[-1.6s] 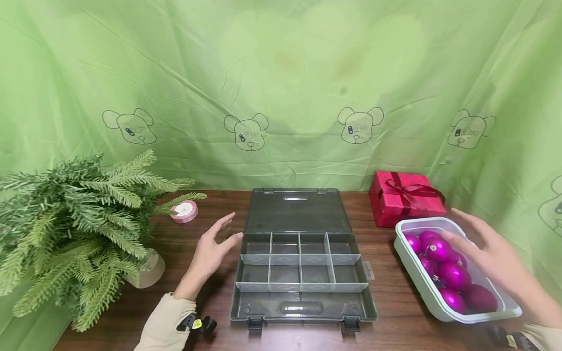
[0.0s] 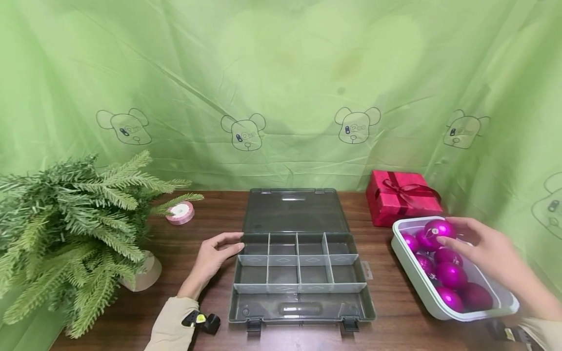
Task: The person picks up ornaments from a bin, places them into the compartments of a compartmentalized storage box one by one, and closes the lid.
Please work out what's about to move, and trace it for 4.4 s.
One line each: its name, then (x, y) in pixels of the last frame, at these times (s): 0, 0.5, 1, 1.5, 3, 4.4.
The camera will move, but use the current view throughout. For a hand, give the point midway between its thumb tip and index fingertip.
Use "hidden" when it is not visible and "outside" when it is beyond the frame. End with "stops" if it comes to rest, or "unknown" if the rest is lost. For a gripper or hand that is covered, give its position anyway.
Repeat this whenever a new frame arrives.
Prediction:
shiny magenta ball ornament: (438, 233) (409, 213) (371, 209) (342, 211) (261, 237) (252, 246)
right hand: (446, 231) (415, 211) (376, 208) (345, 211) (256, 238) (290, 226)

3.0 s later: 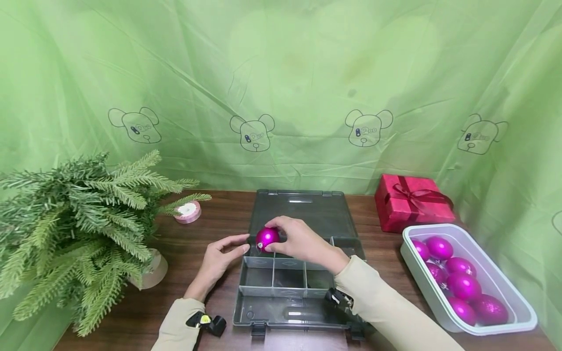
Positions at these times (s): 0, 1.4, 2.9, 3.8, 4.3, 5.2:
shiny magenta ball ornament: (268, 239) (259, 248) stops
satin magenta ball ornament: (464, 286) (464, 286) (464, 286) (461, 282) (455, 268) (390, 229)
right hand: (263, 240) (298, 229) (453, 257) (463, 283) (458, 265) (392, 226)

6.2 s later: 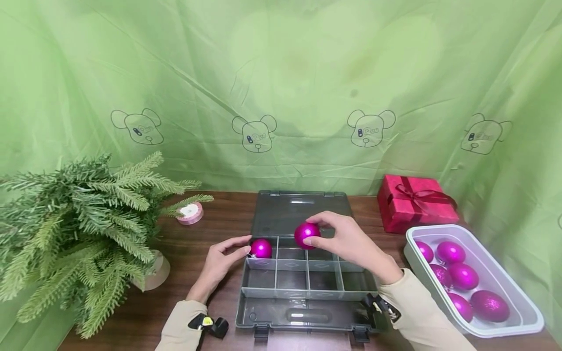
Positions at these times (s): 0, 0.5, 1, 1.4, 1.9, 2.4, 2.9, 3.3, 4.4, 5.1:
satin magenta ball ornament: (307, 235) (295, 241) (292, 245) (290, 250) stops
satin magenta ball ornament: (463, 277) (463, 277) (463, 277) (463, 277) (463, 277) (463, 277) (463, 277) (463, 277) (462, 274) (467, 254)
right hand: (305, 234) (290, 241) (287, 244) (291, 244) (320, 229) (370, 223) (424, 234) (457, 251) (464, 273) (470, 253)

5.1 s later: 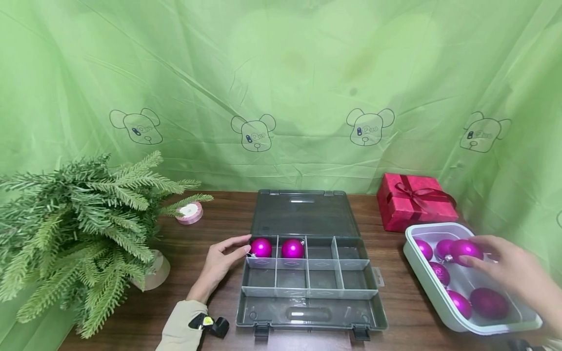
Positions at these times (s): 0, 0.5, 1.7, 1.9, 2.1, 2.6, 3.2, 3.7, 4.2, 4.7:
satin magenta ball ornament: (465, 253) (443, 235) (346, 231) (338, 232) (332, 234) (326, 239) (323, 244) (319, 250) stops
right hand: (469, 252) (449, 232) (349, 228) (342, 231) (334, 233) (326, 238) (322, 244) (324, 244) (352, 232) (406, 233)

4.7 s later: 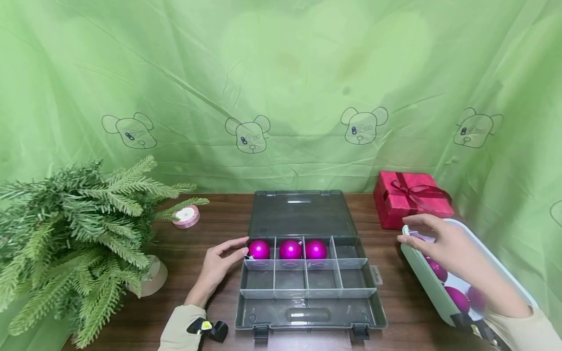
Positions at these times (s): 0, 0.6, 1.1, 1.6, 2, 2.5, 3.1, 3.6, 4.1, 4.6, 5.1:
glittery magenta ball ornament: (437, 270) (437, 270) (437, 270) (437, 270) (438, 270) (440, 261) (435, 243) (400, 235) (372, 235) (353, 239) (347, 243)
right hand: (403, 230) (439, 246) (437, 259) (436, 266) (436, 268) (446, 257) (444, 238) (405, 232) (375, 232) (354, 236) (348, 240)

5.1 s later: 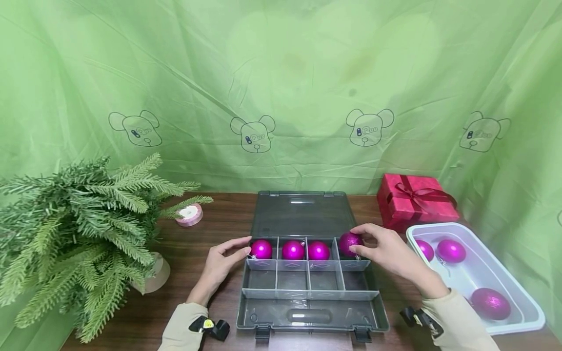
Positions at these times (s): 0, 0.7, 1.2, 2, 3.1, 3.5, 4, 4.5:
satin magenta ball ornament: (460, 305) (460, 305) (460, 305) (460, 305) (460, 305) (460, 298) (453, 273) (444, 248)
right hand: (351, 242) (352, 243) (379, 238) (431, 241) (457, 299) (458, 303) (456, 272) (450, 246)

